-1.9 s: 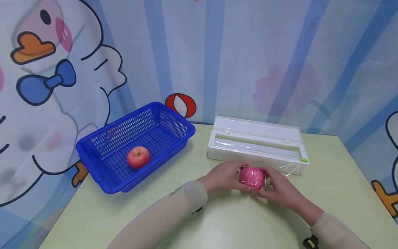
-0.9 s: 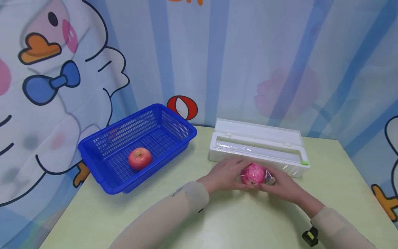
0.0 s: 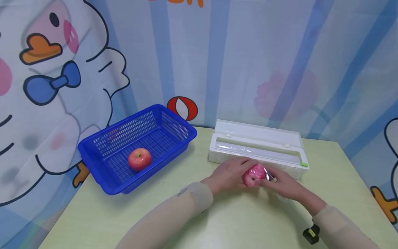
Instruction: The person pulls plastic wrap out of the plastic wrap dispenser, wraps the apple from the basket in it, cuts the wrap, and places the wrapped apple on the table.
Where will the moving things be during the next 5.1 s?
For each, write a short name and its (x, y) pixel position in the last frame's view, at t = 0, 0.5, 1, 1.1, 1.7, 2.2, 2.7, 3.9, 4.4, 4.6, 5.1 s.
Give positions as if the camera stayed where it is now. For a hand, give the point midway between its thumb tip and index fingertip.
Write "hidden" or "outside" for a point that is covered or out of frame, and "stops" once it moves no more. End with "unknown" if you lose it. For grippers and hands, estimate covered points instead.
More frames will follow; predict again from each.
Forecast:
pinkish-red apple: (254, 176) (255, 174) (255, 170) (255, 170) (254, 170) (256, 168) (259, 165) (258, 163) (258, 161) (258, 161) (262, 151)
clear plastic wrap sheet: (262, 170) (264, 169) (260, 162) (260, 162) (259, 162) (259, 161) (261, 160) (259, 159) (258, 158) (259, 158) (262, 151)
left hand: (251, 171) (250, 170) (251, 168) (251, 168) (249, 166) (246, 166) (248, 161) (249, 156) (249, 157) (249, 155) (251, 146)
right hand: (251, 169) (257, 170) (255, 170) (254, 170) (251, 168) (252, 165) (253, 161) (255, 159) (257, 158) (256, 157) (260, 150)

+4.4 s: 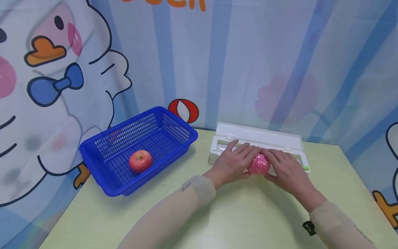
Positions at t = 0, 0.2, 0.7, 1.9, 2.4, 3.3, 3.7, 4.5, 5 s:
pinkish-red apple: (259, 164) (259, 164) (263, 154) (270, 126) (274, 122) (279, 147) (275, 175) (260, 201) (257, 196)
clear plastic wrap sheet: (259, 160) (260, 160) (263, 153) (268, 136) (271, 134) (276, 149) (273, 169) (258, 183) (260, 182)
left hand: (250, 159) (250, 157) (252, 148) (259, 123) (262, 119) (265, 140) (262, 167) (251, 193) (249, 190)
right hand: (258, 161) (257, 159) (261, 152) (266, 127) (272, 122) (277, 145) (274, 171) (260, 195) (258, 192)

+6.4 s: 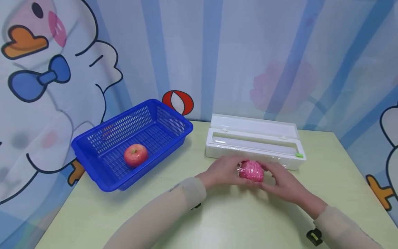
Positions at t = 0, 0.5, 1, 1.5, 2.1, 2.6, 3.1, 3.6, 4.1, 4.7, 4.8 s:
pinkish-red apple: (251, 172) (253, 170) (252, 169) (256, 166) (259, 161) (260, 159) (259, 157) (258, 153) (261, 144) (265, 130) (266, 129)
clear plastic wrap sheet: (254, 164) (255, 162) (254, 162) (258, 162) (261, 159) (263, 157) (260, 155) (259, 151) (261, 144) (266, 132) (266, 131)
left hand: (249, 169) (250, 164) (249, 162) (245, 166) (245, 155) (248, 152) (249, 153) (250, 149) (249, 141) (253, 128) (253, 127)
right hand: (251, 169) (251, 169) (250, 167) (252, 164) (252, 159) (254, 157) (255, 156) (256, 151) (258, 145) (262, 132) (262, 132)

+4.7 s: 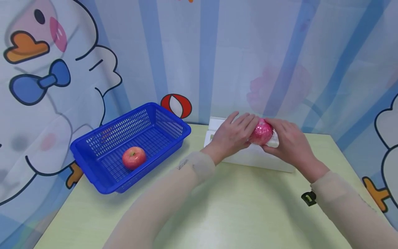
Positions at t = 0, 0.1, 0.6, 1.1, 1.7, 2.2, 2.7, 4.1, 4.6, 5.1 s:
pinkish-red apple: (261, 132) (262, 131) (259, 156) (252, 169) (252, 170) (253, 171) (252, 171) (250, 172) stops
clear plastic wrap sheet: (262, 134) (263, 133) (260, 155) (254, 163) (253, 163) (253, 164) (254, 165) (257, 172) (267, 178) (267, 178)
left hand: (249, 130) (250, 129) (248, 151) (243, 163) (243, 162) (243, 164) (242, 167) (246, 168) (255, 162) (277, 153)
right hand: (258, 134) (259, 134) (255, 154) (250, 167) (250, 168) (250, 170) (250, 171) (256, 172) (283, 159) (286, 155)

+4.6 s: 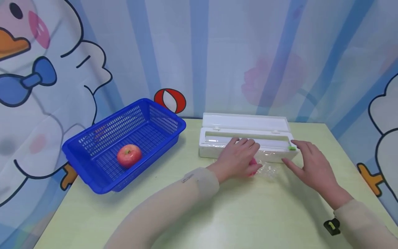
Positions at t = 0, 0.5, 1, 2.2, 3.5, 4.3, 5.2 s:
left hand: (252, 154) (274, 144) (284, 145) (280, 146) (236, 141) (206, 137) (227, 144)

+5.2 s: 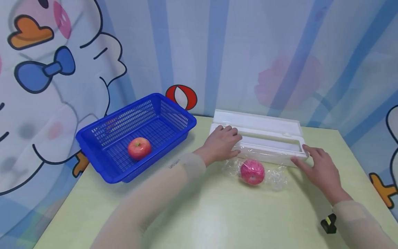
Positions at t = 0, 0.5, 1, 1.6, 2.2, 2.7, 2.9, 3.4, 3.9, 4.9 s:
pinkish-red apple: (252, 172) (252, 172) (252, 172) (252, 172) (251, 170) (250, 172) (249, 172) (242, 173) (237, 173) (237, 169)
clear plastic wrap sheet: (255, 169) (255, 168) (255, 167) (254, 167) (249, 169) (244, 169) (243, 169) (241, 172) stops
left hand: (237, 144) (236, 144) (234, 143) (234, 143) (239, 147) (239, 151) (240, 151) (237, 154) (233, 155) (231, 163)
right hand: (291, 150) (290, 154) (280, 152) (280, 154) (254, 172) (250, 168) (249, 167) (246, 164) (241, 160) (243, 164)

